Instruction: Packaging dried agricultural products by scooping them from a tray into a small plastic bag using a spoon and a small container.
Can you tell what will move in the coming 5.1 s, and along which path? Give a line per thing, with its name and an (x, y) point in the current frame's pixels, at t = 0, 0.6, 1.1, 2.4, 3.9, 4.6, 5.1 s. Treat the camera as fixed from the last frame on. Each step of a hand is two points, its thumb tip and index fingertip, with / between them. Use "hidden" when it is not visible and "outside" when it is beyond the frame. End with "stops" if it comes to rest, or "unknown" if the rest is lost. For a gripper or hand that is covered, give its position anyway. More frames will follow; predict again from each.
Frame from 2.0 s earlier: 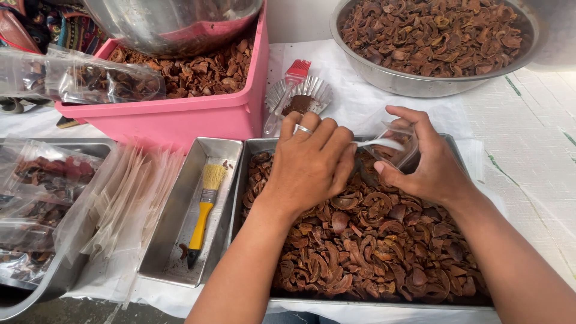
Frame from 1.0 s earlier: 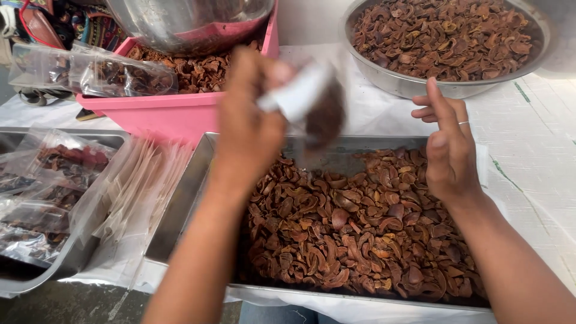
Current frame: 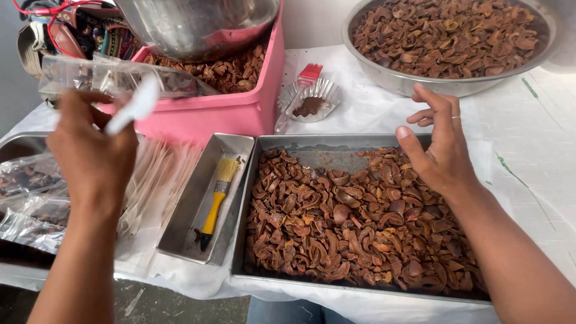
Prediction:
white plastic spoon: (131, 108) (200, 204) (191, 181) (378, 137) (334, 171) (353, 153) (311, 164)
small clear plastic bag: hidden hidden (204, 100) (379, 165) (383, 150) (368, 162) (372, 159)
left hand: (125, 95)/(109, 103) (160, 212)/(167, 207) (149, 189)/(130, 160) (365, 163)/(369, 156) (322, 165)/(321, 170) (338, 154)/(336, 148) (298, 157)/(292, 149)
right hand: (403, 132)/(418, 88) (399, 132)/(410, 91) (394, 135)/(410, 91) (364, 195)/(364, 136) (381, 182)/(379, 126) (362, 196)/(365, 135) (365, 187)/(367, 132)

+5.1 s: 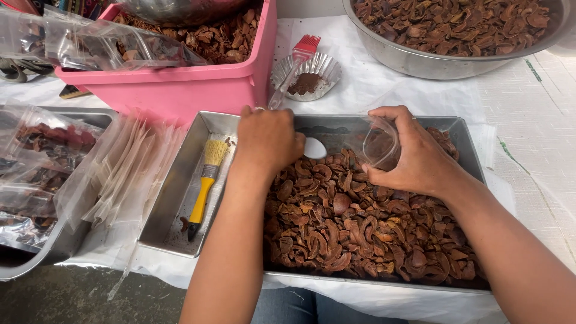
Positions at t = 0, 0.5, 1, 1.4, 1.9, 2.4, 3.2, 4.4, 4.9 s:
white plastic spoon: (309, 147) (332, 160) (333, 130) (285, 136) (279, 168) (334, 223) (285, 136) (358, 136) (295, 129)
small clear plastic bag: (376, 143) (383, 138) (360, 143) (375, 127) (375, 129) (376, 128) (376, 132) (370, 137) (369, 136)
left hand: (294, 140)/(287, 130) (319, 150)/(314, 153) (319, 134)/(314, 127) (272, 107)/(268, 106) (259, 163)/(249, 149) (301, 227)/(310, 228) (267, 123)/(265, 124) (349, 137)/(348, 127) (280, 123)/(275, 111)
right hand: (367, 173)/(372, 113) (372, 165)/(380, 108) (363, 176)/(366, 118) (372, 164)/(372, 104) (368, 161)/(372, 108) (362, 159)/(374, 102) (368, 161)/(373, 106) (359, 165)/(364, 108) (365, 165)/(367, 114)

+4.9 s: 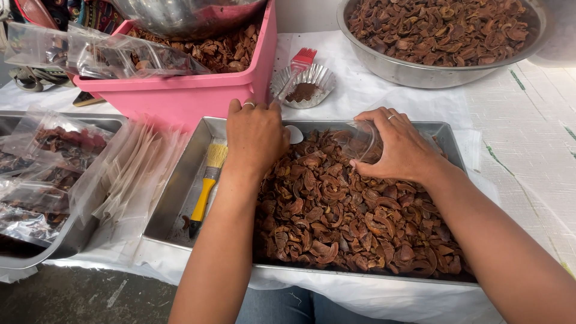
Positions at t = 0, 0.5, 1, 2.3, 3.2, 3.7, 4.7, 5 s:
white plastic spoon: (292, 134) (317, 153) (315, 138) (325, 153) (316, 127) (326, 126) (306, 139) (320, 163)
left hand: (279, 129)/(274, 118) (313, 153)/(310, 154) (299, 133)/(295, 135) (319, 152)/(319, 153) (299, 130)/(297, 129) (307, 122)/(302, 116) (292, 139)/(291, 129) (312, 160)/(314, 159)

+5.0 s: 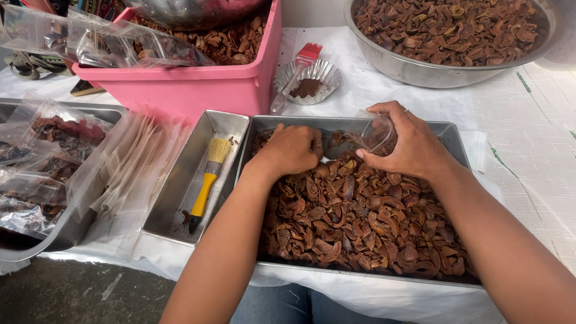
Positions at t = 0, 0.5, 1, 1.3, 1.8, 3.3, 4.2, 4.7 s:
white plastic spoon: (323, 159) (321, 148) (356, 128) (323, 113) (333, 149) (322, 146) (343, 124) (320, 118)
left hand: (315, 156)/(317, 155) (307, 136)/(301, 141) (340, 132)/(342, 125) (304, 117)/(300, 108) (322, 148)/(323, 150) (303, 136)/(300, 141) (330, 123)/(320, 118) (299, 112)/(290, 107)

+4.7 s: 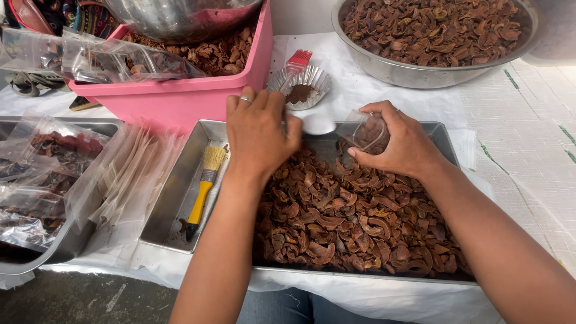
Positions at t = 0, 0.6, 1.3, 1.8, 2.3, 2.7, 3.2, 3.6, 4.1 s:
white plastic spoon: (309, 124) (330, 179) (304, 138) (320, 120) (330, 165) (333, 165) (310, 129) (350, 129) (353, 140)
left hand: (288, 119)/(280, 114) (324, 174)/(315, 170) (286, 129)/(281, 134) (302, 112)/(298, 111) (324, 163)/(323, 162) (323, 154)/(320, 160) (300, 124)/(288, 130) (342, 129)/(334, 125) (341, 138)/(340, 134)

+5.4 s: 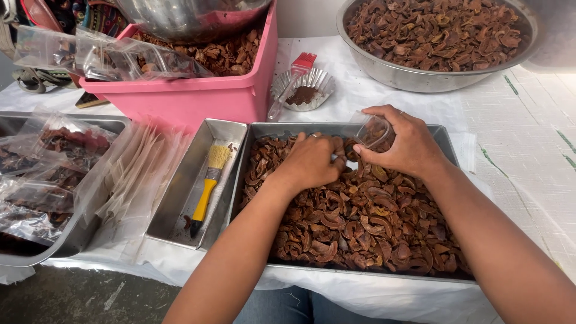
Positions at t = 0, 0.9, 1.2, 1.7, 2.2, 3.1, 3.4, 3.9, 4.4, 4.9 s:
white plastic spoon: (347, 163) (341, 158) (317, 139) (352, 120) (356, 139) (304, 151) (317, 158) (341, 171) (307, 138) (353, 113)
small clear plastic bag: (373, 133) (378, 130) (374, 133) (368, 132) (366, 142) (379, 127) (377, 127) (378, 129) (367, 143) (378, 131)
left hand: (338, 168)/(340, 163) (330, 148)/(328, 150) (302, 133)/(296, 133) (336, 123)/(335, 121) (342, 134)/(338, 131) (290, 139)/(285, 129) (334, 179)/(334, 175) (334, 161)/(334, 162) (293, 132)/(290, 131) (327, 123)/(328, 117)
right hand: (359, 154)/(365, 114) (360, 149)/(370, 108) (360, 154)/(367, 112) (358, 155)/(366, 109) (353, 165)/(358, 114) (361, 149)/(373, 105) (359, 149)/(372, 104) (361, 150)/(370, 106) (359, 166)/(359, 119) (361, 156)/(371, 108)

